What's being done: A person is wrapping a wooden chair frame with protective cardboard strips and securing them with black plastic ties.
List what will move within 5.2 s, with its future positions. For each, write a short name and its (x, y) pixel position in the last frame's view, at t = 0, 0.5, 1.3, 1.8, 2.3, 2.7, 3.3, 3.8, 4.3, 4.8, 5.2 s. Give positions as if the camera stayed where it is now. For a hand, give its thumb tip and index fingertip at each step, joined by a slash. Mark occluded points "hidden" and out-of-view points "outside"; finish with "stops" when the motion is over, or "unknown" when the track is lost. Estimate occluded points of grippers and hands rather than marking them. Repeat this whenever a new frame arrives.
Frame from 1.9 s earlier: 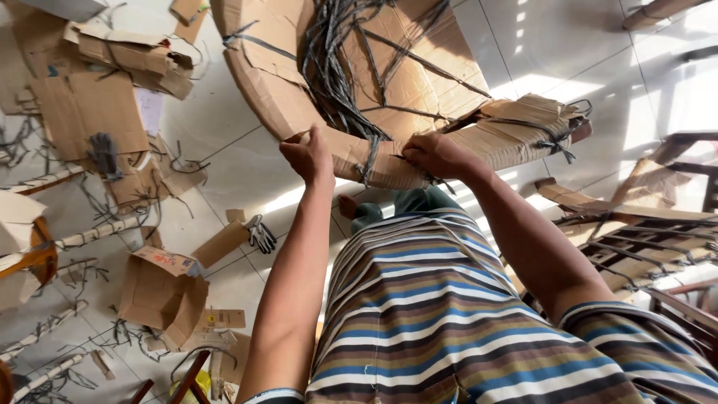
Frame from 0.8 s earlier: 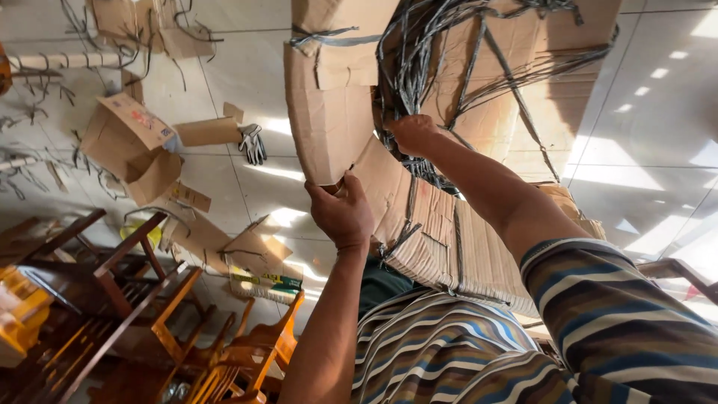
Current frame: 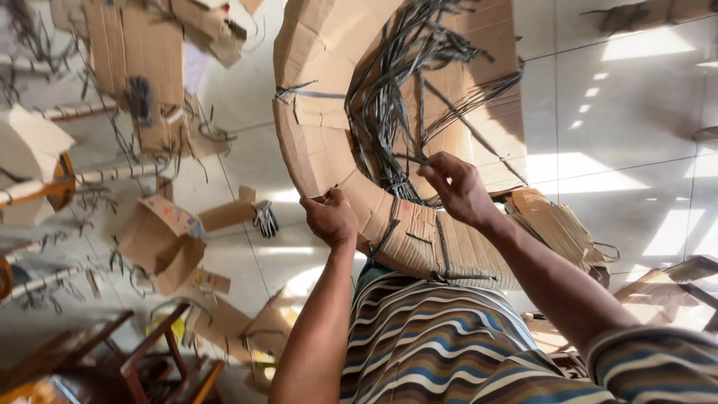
black plastic tie: (418, 157) (436, 312) (419, 284) (374, 294) (353, 296) (340, 303) (306, 324) (326, 302) (333, 284) (351, 275) (256, 245)
left hand: (333, 190)/(322, 196) (358, 241)/(342, 229) (254, 230)/(269, 240) (326, 286)/(341, 273) (328, 295)/(337, 288) (322, 313)/(324, 322) (263, 313)/(281, 331) (316, 307)/(315, 307) (289, 271)/(302, 261) (311, 295)/(315, 311) (193, 218)/(202, 219)
right hand: (419, 171)/(419, 172) (432, 329)/(430, 329) (571, 295)/(554, 300) (530, 286)/(562, 265) (375, 303)/(374, 299) (364, 298)/(368, 292) (326, 324)/(329, 324) (348, 303)/(348, 304) (369, 298)/(367, 295) (390, 257)/(394, 256) (305, 270)/(303, 269)

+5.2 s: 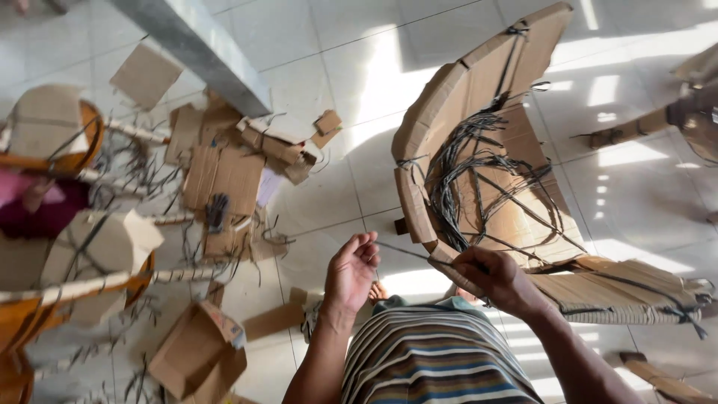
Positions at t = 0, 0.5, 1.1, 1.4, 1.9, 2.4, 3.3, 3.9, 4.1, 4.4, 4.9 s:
black plastic tie: (413, 254) (492, 254) (472, 159) (442, 159) (403, 123) (415, 71) (442, 89) (446, 87) (445, 88) (446, 88) (444, 103)
left hand: (357, 236)/(365, 236) (362, 209)/(371, 213) (371, 156)/(379, 162) (401, 172)/(400, 178) (417, 127)/(419, 134) (424, 72)/(428, 84) (446, 90)/(444, 105) (450, 93)/(443, 103) (446, 84)/(444, 95) (444, 80)/(444, 88) (443, 84)/(439, 98)
right hand: (460, 271)/(456, 273) (509, 247)/(502, 248) (475, 171)/(475, 175) (442, 159)/(438, 162) (443, 161)/(440, 167) (446, 118)/(442, 127) (443, 86)/(440, 92) (452, 74)/(452, 73) (452, 83)/(449, 89) (458, 85)/(453, 89) (456, 109)/(455, 115)

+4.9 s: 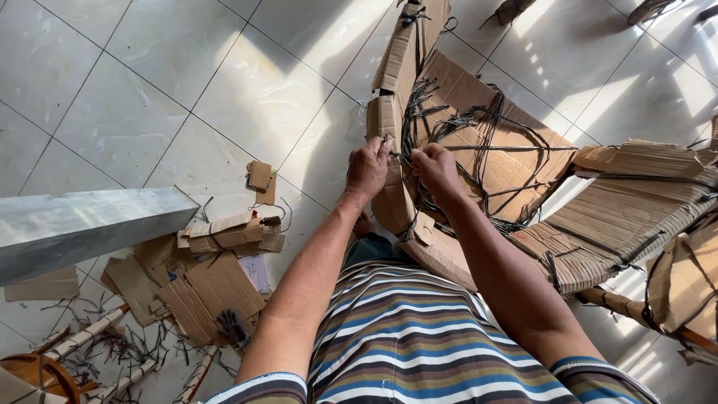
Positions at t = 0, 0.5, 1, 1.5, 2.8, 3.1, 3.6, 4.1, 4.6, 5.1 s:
black plastic tie: (398, 154) (389, 138) (384, 155) (393, 161) (387, 157) (397, 159) (399, 157) (396, 161) (406, 156) (399, 151)
left hand: (387, 141)/(390, 151) (388, 136)/(385, 151) (376, 137)/(377, 130) (387, 161)/(384, 165) (370, 165)/(376, 172) (378, 144)/(383, 154) (385, 161)/(381, 156) (381, 164)/(372, 171) (406, 161)/(407, 155) (403, 156)/(405, 156)
right hand: (414, 150)/(415, 155) (390, 158)/(393, 136) (391, 162)/(392, 163) (396, 161)/(393, 165) (404, 157)/(407, 165) (411, 159)/(412, 165) (406, 154)/(412, 158) (415, 153)/(417, 164) (406, 155)/(407, 156) (401, 152)/(395, 146)

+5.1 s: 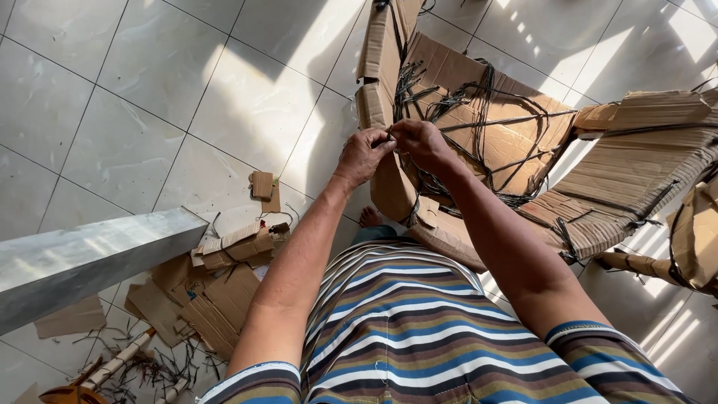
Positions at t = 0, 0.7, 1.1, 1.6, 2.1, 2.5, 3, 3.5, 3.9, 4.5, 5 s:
black plastic tie: (390, 135) (386, 129) (385, 130) (384, 135) (380, 132) (382, 131) (379, 144) (393, 139) (388, 132) (385, 137) (378, 131)
left hand: (395, 140)/(397, 139) (387, 144)/(379, 119) (386, 146)/(384, 120) (379, 145)/(383, 123) (378, 140)/(367, 122) (379, 132)/(379, 121) (369, 140)/(369, 154) (380, 128)/(385, 138) (396, 140)/(392, 134) (381, 129)/(380, 132) (380, 129)/(382, 134)
right hand: (392, 136)/(386, 131) (391, 134)/(392, 134) (393, 136)/(389, 130) (391, 143)/(385, 138) (378, 140)/(378, 131) (392, 127)/(386, 135) (388, 120)/(385, 128) (416, 120)/(410, 126) (384, 124)/(385, 129) (391, 134)/(391, 132) (382, 138)/(384, 136)

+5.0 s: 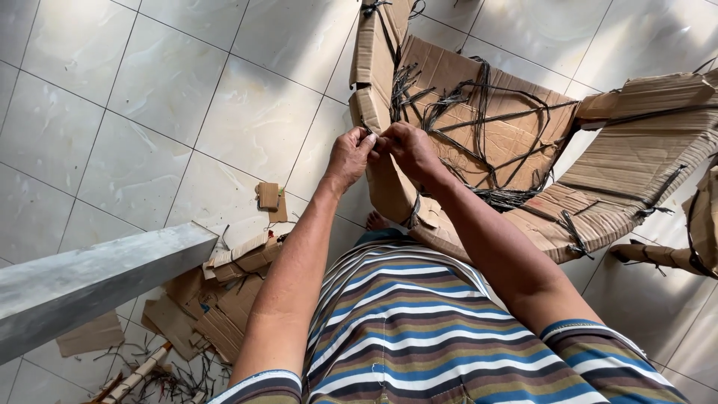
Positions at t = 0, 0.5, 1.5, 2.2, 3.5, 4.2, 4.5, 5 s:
black plastic tie: hidden hidden hidden hidden (419, 125) (585, 76) (625, 117) (494, 203)
left hand: (375, 134)/(378, 139) (374, 132)/(375, 134) (371, 142)/(372, 141) (375, 151)/(375, 151) (382, 122)/(353, 106) (470, 140)/(452, 102) (496, 168)/(464, 120) (457, 170)/(491, 187)
right hand: (379, 142)/(380, 140) (381, 143)/(378, 135) (383, 143)/(384, 144) (380, 144)/(382, 144) (416, 126)/(418, 129) (619, 49)/(614, 63) (692, 73)/(679, 83) (509, 216)/(508, 179)

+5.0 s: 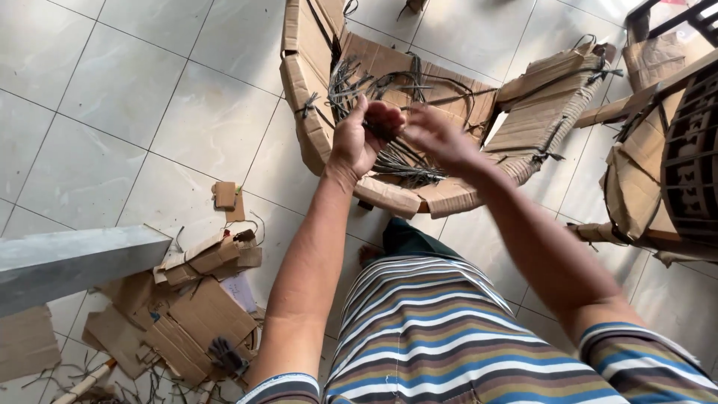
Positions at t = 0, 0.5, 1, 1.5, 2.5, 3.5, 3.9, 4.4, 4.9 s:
black plastic tie: (395, 126) (443, 151) (553, 153) (604, 135) (588, 149) (597, 121) (604, 92) (616, 73) (603, 79)
left hand: (360, 95)/(388, 108) (309, 121)/(325, 140) (387, 100)/(399, 118) (586, 86)/(605, 107) (459, 138)/(454, 140) (558, 60)/(559, 73) (594, 94)/(594, 97) (629, 76)/(626, 96) (606, 79)/(610, 90)
right hand: (407, 134)/(408, 108) (539, 137)/(537, 153) (679, 155)/(669, 169) (606, 140)/(588, 119) (599, 159)/(593, 162) (584, 149)/(584, 161) (621, 95)/(620, 102) (632, 63)/(621, 60) (622, 87)/(618, 94)

